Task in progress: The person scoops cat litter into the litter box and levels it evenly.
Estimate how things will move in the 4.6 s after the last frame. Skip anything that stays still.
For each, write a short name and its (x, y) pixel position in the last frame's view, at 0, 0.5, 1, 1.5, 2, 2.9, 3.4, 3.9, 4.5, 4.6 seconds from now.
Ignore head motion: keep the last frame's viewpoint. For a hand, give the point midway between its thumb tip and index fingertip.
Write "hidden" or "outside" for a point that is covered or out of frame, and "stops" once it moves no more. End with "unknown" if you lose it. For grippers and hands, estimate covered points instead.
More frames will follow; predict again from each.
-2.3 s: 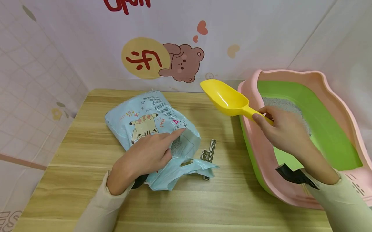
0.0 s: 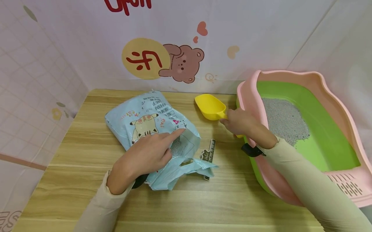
right hand: (225, 122) (225, 133) (225, 137) (224, 139) (223, 141) (224, 137) (221, 130) (206, 130) (193, 132) (194, 131)

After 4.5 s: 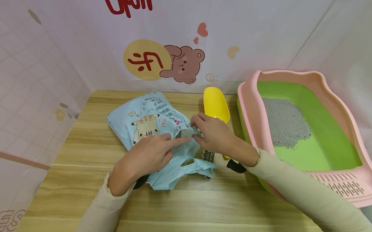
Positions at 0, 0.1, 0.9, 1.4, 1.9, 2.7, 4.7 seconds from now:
left hand: (180, 146) (180, 146) (167, 164) (159, 160) (156, 160) (153, 163) unknown
right hand: (194, 132) (195, 131) (200, 128) (201, 127) (203, 126) (200, 131) (193, 127)

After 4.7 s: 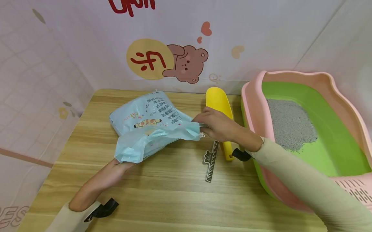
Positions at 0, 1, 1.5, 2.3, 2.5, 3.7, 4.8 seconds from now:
light blue cat litter bag: (155, 128) (152, 128) (151, 127) (151, 125) stops
right hand: (195, 129) (190, 119) (190, 117) (188, 119) (186, 124) (190, 129) (191, 124)

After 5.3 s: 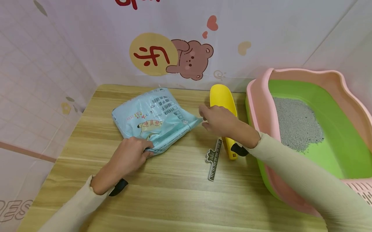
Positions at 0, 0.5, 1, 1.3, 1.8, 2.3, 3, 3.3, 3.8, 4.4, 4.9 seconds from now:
metal bag sealing clip: (214, 158) (214, 158) (213, 165) (204, 163) (195, 153) (189, 140) (179, 135) (178, 135) stops
right hand: (203, 122) (208, 153) (210, 157) (210, 156) (199, 148) (194, 138) (189, 130) (187, 130) (183, 134) stops

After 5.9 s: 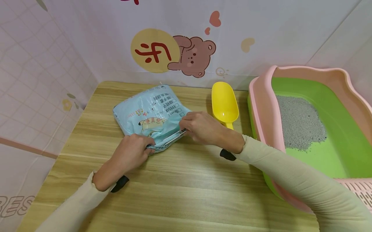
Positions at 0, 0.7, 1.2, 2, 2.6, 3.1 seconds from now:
right hand: (184, 132) (184, 132) (184, 132) (184, 132) (185, 134) (191, 135)

